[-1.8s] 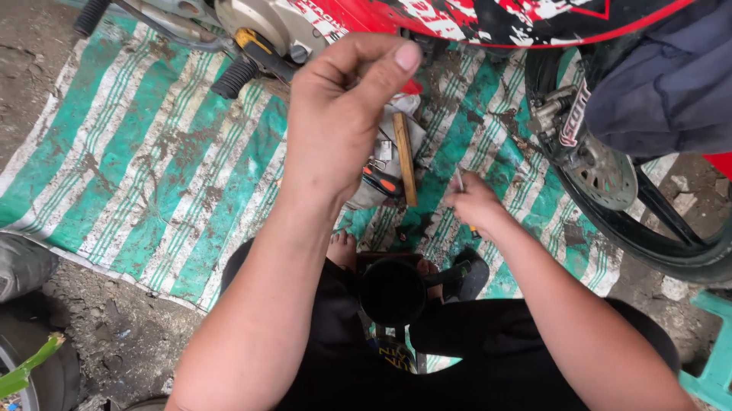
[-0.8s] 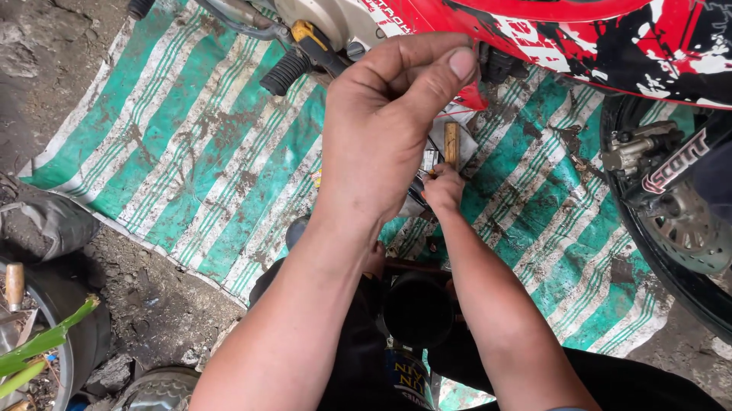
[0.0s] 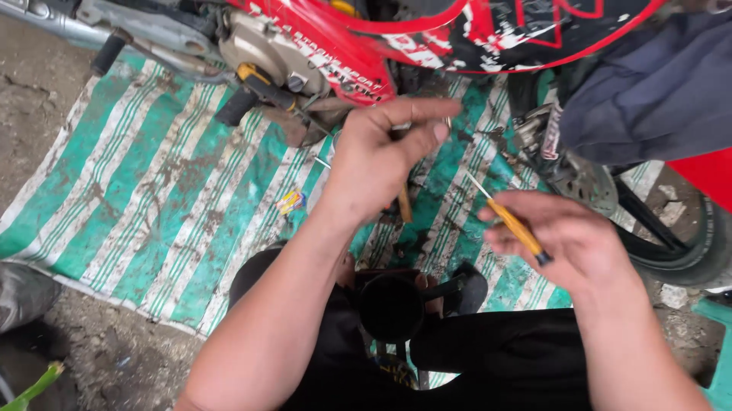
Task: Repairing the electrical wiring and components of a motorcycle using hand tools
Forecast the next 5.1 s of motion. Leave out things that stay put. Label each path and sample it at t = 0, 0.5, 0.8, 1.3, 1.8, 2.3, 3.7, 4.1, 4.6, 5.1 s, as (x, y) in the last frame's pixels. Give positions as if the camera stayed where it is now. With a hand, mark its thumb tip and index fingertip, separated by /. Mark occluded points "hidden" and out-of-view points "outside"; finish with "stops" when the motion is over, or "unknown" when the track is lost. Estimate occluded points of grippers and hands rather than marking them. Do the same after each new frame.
yellow-handled hook pick: (512, 224) (677, 262) (677, 258) (661, 264) (658, 262) (645, 253) (658, 256) (594, 229) (588, 233) (581, 231)
ignition switch with wires and green connector: hidden (475, 181) (470, 182) (469, 187) (465, 188) (458, 186) (459, 176) hidden hidden hidden
left hand: (439, 135)/(453, 112) (498, 194)/(510, 174) (491, 198)/(508, 177) (491, 203)/(504, 180) (489, 206)/(498, 190) (495, 199)/(507, 185) (489, 186)/(501, 170) (473, 169)/(480, 155) (486, 186)/(498, 176) (498, 202)/(504, 188)
right hand: (545, 231)/(501, 199) (666, 276)/(654, 233) (664, 272)/(631, 242) (631, 277)/(609, 249) (629, 271)/(610, 246) (624, 262)/(600, 233) (621, 257)/(610, 234) (551, 220)/(535, 201) (519, 218)/(527, 194) (512, 217)/(520, 202)

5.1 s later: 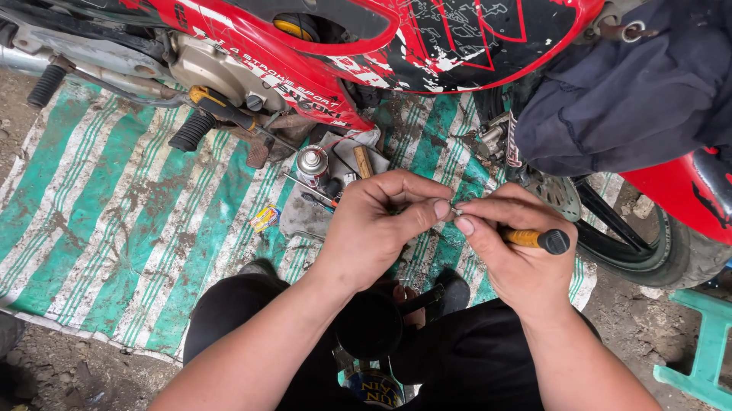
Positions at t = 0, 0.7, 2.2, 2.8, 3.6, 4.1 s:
yellow-handled hook pick: (524, 237) (424, 246) (451, 220) (468, 212) hidden hidden
ignition switch with wires and green connector: hidden (381, 227) (416, 252) (404, 233) (344, 167) (337, 167)
left hand: (441, 213)/(448, 198) (385, 161)/(392, 140) (394, 207)/(414, 197) (412, 193)/(410, 194) (322, 112)/(334, 115) (320, 103)/(336, 117)
right hand: (459, 226)/(465, 211) (400, 248)/(396, 251) (420, 232)/(427, 236) (441, 205)/(425, 210) (368, 217)/(364, 189) (405, 250)/(405, 241)

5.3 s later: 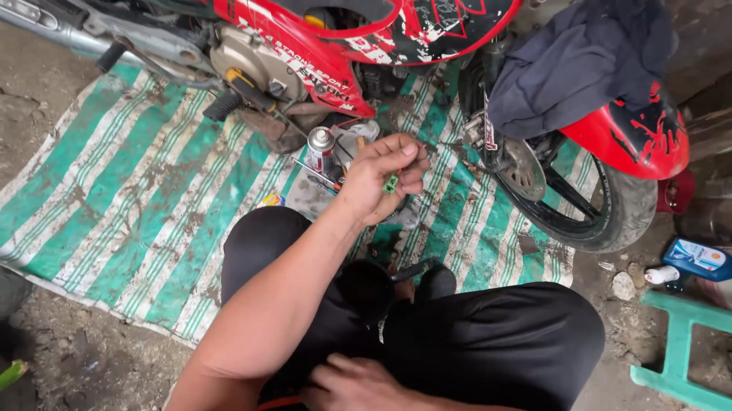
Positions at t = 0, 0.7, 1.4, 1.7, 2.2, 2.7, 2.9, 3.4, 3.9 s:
ignition switch with wires and green connector: (398, 196) (369, 212) (419, 242) (429, 245) (414, 234) (454, 187) (455, 187) (426, 173) (429, 172)
orange and black wire stripper: (280, 403) (443, 305) (466, 273) (475, 277) (475, 260) (510, 210) (511, 209) (476, 201) (473, 199)
left hand: (411, 147)/(417, 154) (372, 161)/(376, 162) (298, 227)/(306, 224) outside (296, 350)/(295, 334) (413, 96)/(446, 111) (437, 142)/(460, 118) (410, 136)/(402, 109) (400, 132)/(390, 127)
right hand: (326, 392)/(313, 387) (425, 310)/(419, 303) (450, 265)/(431, 252) (458, 268)/(454, 268) (450, 252)/(447, 231) (489, 204)/(477, 188) (489, 199)/(474, 191) (457, 186)/(447, 179) (453, 184)/(448, 174)

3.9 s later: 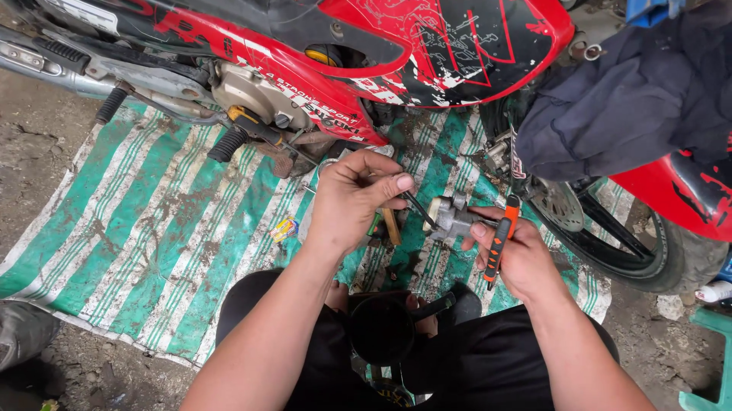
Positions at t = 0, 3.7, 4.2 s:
ignition switch with wires and green connector: (446, 217) (429, 198) (451, 186)
orange and black wire stripper: (500, 242) hidden (505, 219)
left hand: (408, 181)/(397, 172) (414, 160)/(406, 154) (417, 162)/(411, 155)

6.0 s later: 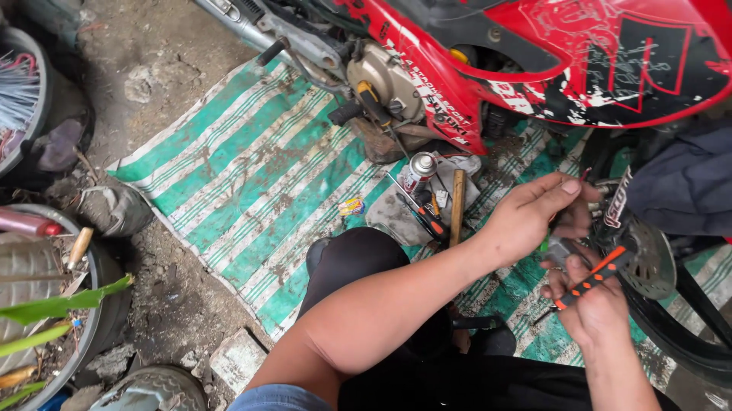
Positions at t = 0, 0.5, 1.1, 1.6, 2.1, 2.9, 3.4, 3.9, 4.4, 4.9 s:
ignition switch with wires and green connector: (563, 247) (523, 250) (547, 267) (526, 253) (538, 256) (537, 251) (539, 271) (541, 282) (542, 282) (550, 281)
orange and black wire stripper: (586, 284) (627, 293) (593, 270) (575, 256) (588, 257) (614, 281) (595, 275) (580, 278) stops
left hand: (571, 186)/(593, 199) (552, 211)/(551, 205) (594, 224)/(563, 239) (568, 231)/(556, 235) (569, 236)/(575, 215) (551, 194)/(558, 207) (558, 220)/(564, 233) (562, 236)/(565, 243) (558, 237)/(555, 242) (563, 235)/(557, 243)
right hand: (573, 261)/(568, 243) (637, 262)/(594, 258) (590, 309)/(611, 245) (580, 311)/(528, 266) (574, 291)/(546, 276) (575, 313)/(601, 258) (565, 306)/(640, 255) (559, 310)/(629, 259) stops

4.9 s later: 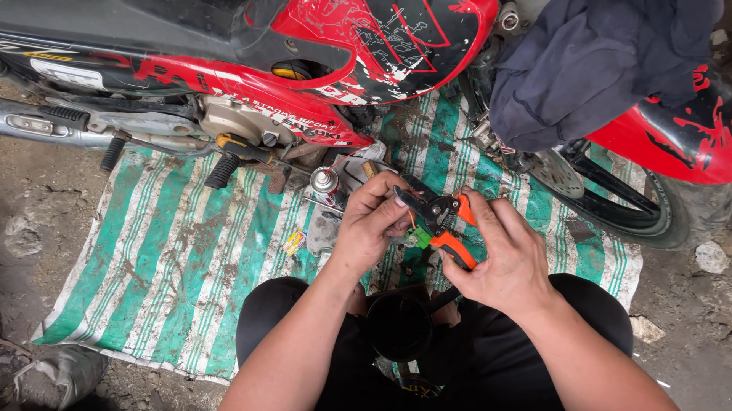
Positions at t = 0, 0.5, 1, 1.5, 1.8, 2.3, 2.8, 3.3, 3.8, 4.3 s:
ignition switch with wires and green connector: (416, 239) (417, 238) (416, 237) (415, 236) (416, 236) (415, 235) (406, 231) (404, 228) stops
left hand: (405, 194)/(406, 202) (404, 193)/(408, 200) (405, 193)/(408, 200) (405, 192)/(407, 198) (405, 192)/(407, 198) (404, 191)/(407, 198) (391, 192)/(394, 194) (391, 189)/(394, 193) (415, 192)/(394, 210) (423, 198)/(395, 207)
right hand: (448, 252)/(463, 188) (449, 250)/(464, 189) (450, 250)/(465, 190) (451, 250)/(465, 192) (451, 250)/(466, 194) (450, 250)/(465, 195) (433, 249)/(457, 195) (441, 250)/(457, 193) (434, 258)/(440, 210) (435, 254)/(431, 226)

